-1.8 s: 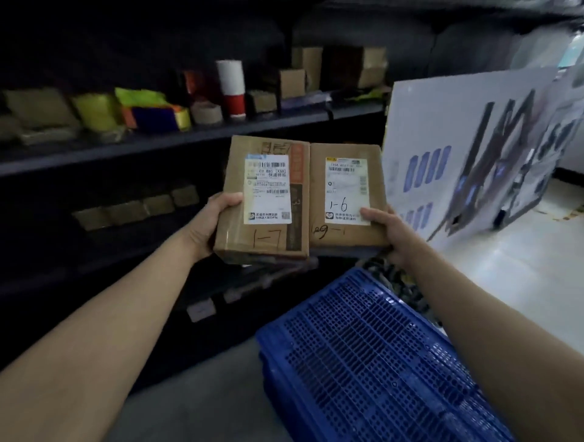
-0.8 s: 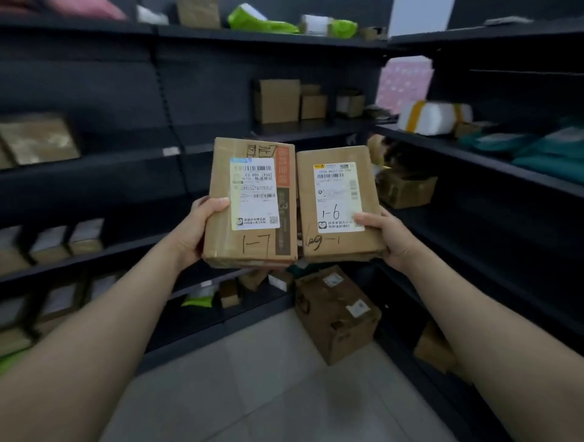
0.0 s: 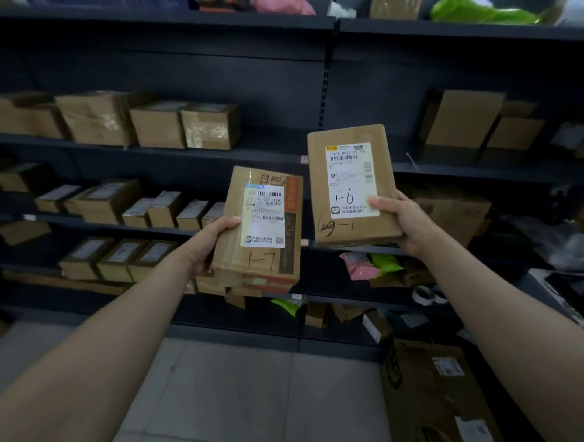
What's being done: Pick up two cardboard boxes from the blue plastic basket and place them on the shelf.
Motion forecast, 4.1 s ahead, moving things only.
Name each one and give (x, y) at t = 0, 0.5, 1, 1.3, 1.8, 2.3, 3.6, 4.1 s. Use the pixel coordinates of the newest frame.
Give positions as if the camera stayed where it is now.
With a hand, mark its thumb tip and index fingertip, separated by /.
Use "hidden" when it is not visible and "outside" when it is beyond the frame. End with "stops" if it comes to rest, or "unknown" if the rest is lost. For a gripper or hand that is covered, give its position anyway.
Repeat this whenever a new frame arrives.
cardboard box with orange side, marked 1-7: (260, 230) (232, 212) (247, 210) (254, 210) stops
cardboard box marked 1-6: (354, 187) (315, 147) (298, 126) (293, 115) (288, 116) (276, 123) (273, 130) (291, 125)
cardboard box with shiny tape and scribbled label: (211, 126) (211, 126) (211, 126) (211, 126) (211, 126) (211, 126) (230, 127) (244, 123)
left hand: (242, 218)/(244, 224) (216, 197)/(220, 206) (236, 192)/(240, 203) (245, 192)/(248, 205) (247, 194)/(247, 206) (239, 170)/(240, 172) (219, 123)/(229, 104) (235, 118)/(245, 102)
right hand: (366, 202)/(368, 187) (309, 154)/(315, 148) (292, 127)/(294, 129) (288, 112)/(288, 116) (278, 108)/(279, 114) (258, 105)/(270, 117) (255, 127)/(263, 107) (279, 124)/(285, 104)

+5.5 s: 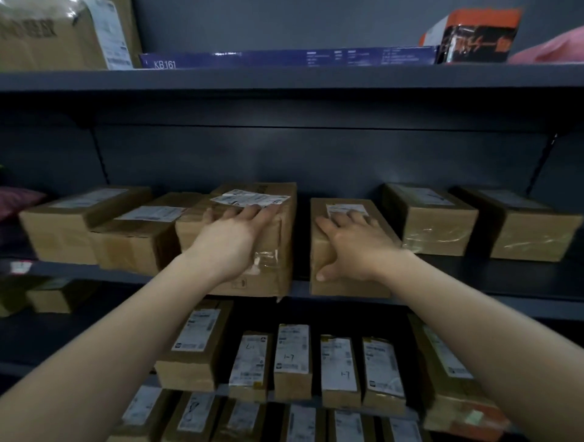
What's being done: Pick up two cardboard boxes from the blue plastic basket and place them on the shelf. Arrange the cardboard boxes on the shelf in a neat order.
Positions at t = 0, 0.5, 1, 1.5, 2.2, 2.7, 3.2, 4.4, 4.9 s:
plain medium cardboard box: (349, 246) (344, 226) (339, 214) (346, 219) stops
large worn taped cardboard box: (245, 239) (251, 217) (252, 211) (274, 218) stops
low brown taped cardboard box: (146, 232) (146, 232) (146, 232) (146, 232) (148, 222) (151, 213) (142, 210) (141, 228) (141, 228)
tan cardboard box with white label: (80, 221) (80, 221) (80, 221) (80, 221) (95, 219) (104, 207) (108, 202) (112, 208) (112, 208)
small labelled cardboard box: hidden hidden hidden (117, 333) (117, 333) (117, 333) (117, 333) (114, 331) (133, 303)
small labelled cardboard box: hidden hidden hidden (158, 336) (158, 336) (158, 336) (158, 336) (155, 334) (172, 305)
left hand: (254, 257)/(275, 200) (256, 225)/(274, 186) (260, 219)/(273, 181) (174, 195)/(183, 158) (87, 228)/(102, 196) (88, 210)/(105, 183) (86, 211)/(102, 182) (97, 346)/(116, 329) (124, 312)/(140, 299)
right hand: (315, 275)/(315, 214) (313, 246)/(314, 199) (311, 232)/(310, 192) (190, 190)/(202, 162) (132, 242)/(131, 208) (139, 229)/(136, 200) (133, 226)/(136, 196) (141, 352)/(151, 327) (164, 320)/(169, 296)

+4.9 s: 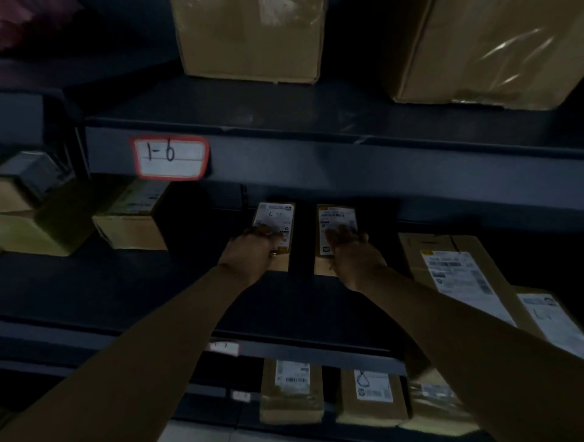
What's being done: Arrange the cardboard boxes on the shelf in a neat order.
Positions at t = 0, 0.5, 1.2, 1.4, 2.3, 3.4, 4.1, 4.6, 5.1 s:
small labelled cardboard box: (272, 236) (265, 224) (265, 224) (265, 224) (265, 224) hidden hidden hidden hidden
long cardboard box with white label: (465, 287) (465, 287) (464, 302) (451, 273) (443, 243) (456, 246) (456, 246) (456, 246) hidden
small labelled cardboard box: (552, 324) (552, 324) (540, 336) (520, 301) (487, 241) (477, 242) stops
small tall cardboard box marked 1-7: outside outside outside outside outside outside (553, 248) stops
left hand: (271, 252)/(284, 230) (292, 249)/(301, 213) (489, 354)/(507, 306) (466, 311)/(489, 276) (473, 268)/(482, 233) outside outside outside outside
right hand: (335, 263)/(329, 226) (356, 270)/(349, 227) (563, 387)/(539, 318) (532, 335)/(512, 283) (525, 268)/(512, 233) outside outside outside outside

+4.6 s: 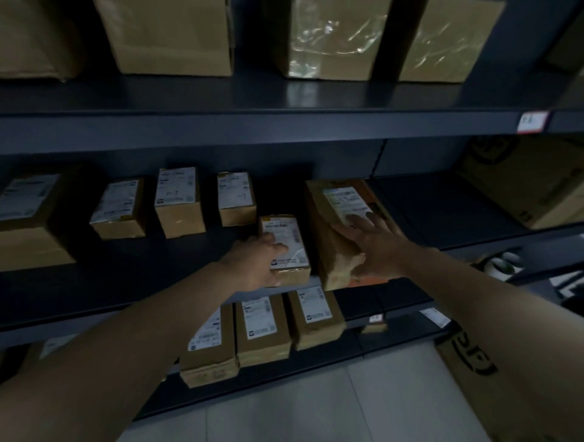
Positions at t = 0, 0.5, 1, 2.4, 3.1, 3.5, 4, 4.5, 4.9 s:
cardboard box with orange side, marked 1-7: (351, 232) (357, 202) (366, 195) (371, 159) stops
small labelled cardboard box: (284, 249) (299, 211) (303, 192) (305, 201) stops
taped cardboard box with small label: (316, 316) (316, 316) (316, 316) (315, 312) (332, 274) (333, 264) (334, 262) stops
taped cardboard box with small label: (262, 328) (262, 328) (262, 328) (263, 322) (282, 289) (283, 278) (284, 270) (290, 267) (290, 267)
left hand: (282, 278)/(287, 248) (297, 224)/(303, 203) (298, 205)/(303, 184) (272, 341)/(278, 311) (293, 308)/(297, 278) (294, 297)/(298, 267) (298, 287)/(298, 260) (244, 307)/(243, 291) (150, 372)/(150, 340)
right hand: (354, 274)/(332, 219) (363, 222)/(347, 182) (367, 205)/(358, 170) (313, 334)/(306, 302) (331, 291)/(326, 266) (334, 280)/(330, 258) (340, 280)/(336, 258) (260, 319)/(257, 293) (193, 377)/(184, 334)

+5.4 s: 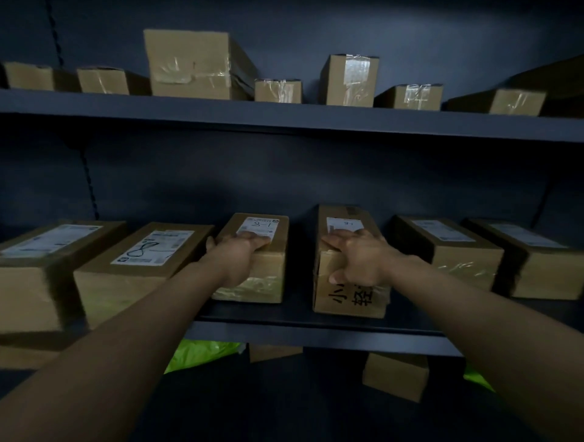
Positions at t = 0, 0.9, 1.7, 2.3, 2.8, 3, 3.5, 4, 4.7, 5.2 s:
long cardboard box with Chinese characters: (349, 261) (352, 257) (352, 257) (352, 257) (352, 257) (352, 257) (352, 257) (348, 259) (359, 261) (371, 262)
cardboard box with yellowish tape: (253, 258) (266, 241) stops
cardboard box marked 8: (141, 269) (141, 269) (170, 267) (180, 247) (180, 242) (178, 240) (173, 236) stops
medium labelled cardboard box: (53, 272) (53, 272) (60, 263) (99, 238) (108, 234) (106, 233) (101, 227) stops
left hand: (241, 264)/(269, 234) (247, 237)/(265, 208) (57, 272)/(48, 239) (90, 240)/(82, 215) (100, 236)/(92, 212) (98, 235)/(91, 212) (161, 237)/(161, 211) (329, 278)/(327, 236) (372, 281)/(372, 238) (383, 279)/(384, 238)
right hand: (327, 278)/(319, 230) (297, 254)/(298, 216) (120, 285)/(115, 241) (143, 256)/(138, 221) (149, 250)/(142, 217) (148, 249)/(141, 216) (195, 251)/(195, 217) (355, 289)/(356, 239) (448, 278)/(446, 238) (444, 281)/(442, 234)

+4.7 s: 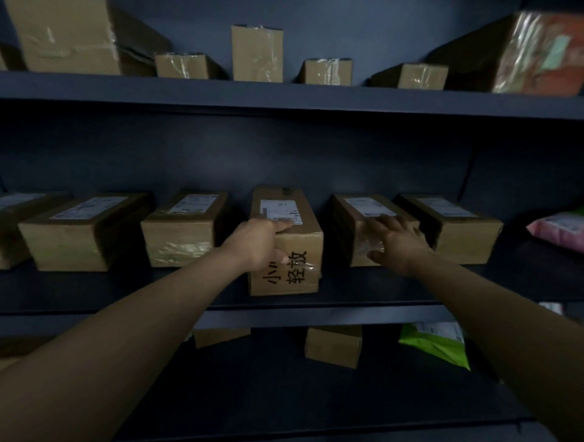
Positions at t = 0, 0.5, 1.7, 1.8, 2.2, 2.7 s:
taped cardboard box with small label: (449, 228) (449, 228) (454, 227) (456, 228) (466, 226) (466, 226)
taped cardboard box with small label: (372, 229) (371, 229) (375, 229) (376, 229) (397, 230) (397, 230)
left hand: (289, 260)/(292, 217) (299, 257)/(303, 216) (381, 235)/(385, 211) (381, 236)/(387, 212) (403, 246)/(403, 215) (438, 238)/(439, 207)
right hand: (367, 251)/(368, 214) (366, 254)/(366, 210) (449, 237)/(454, 214) (449, 236)/(455, 213) (450, 246)/(456, 207) (480, 253)/(479, 202)

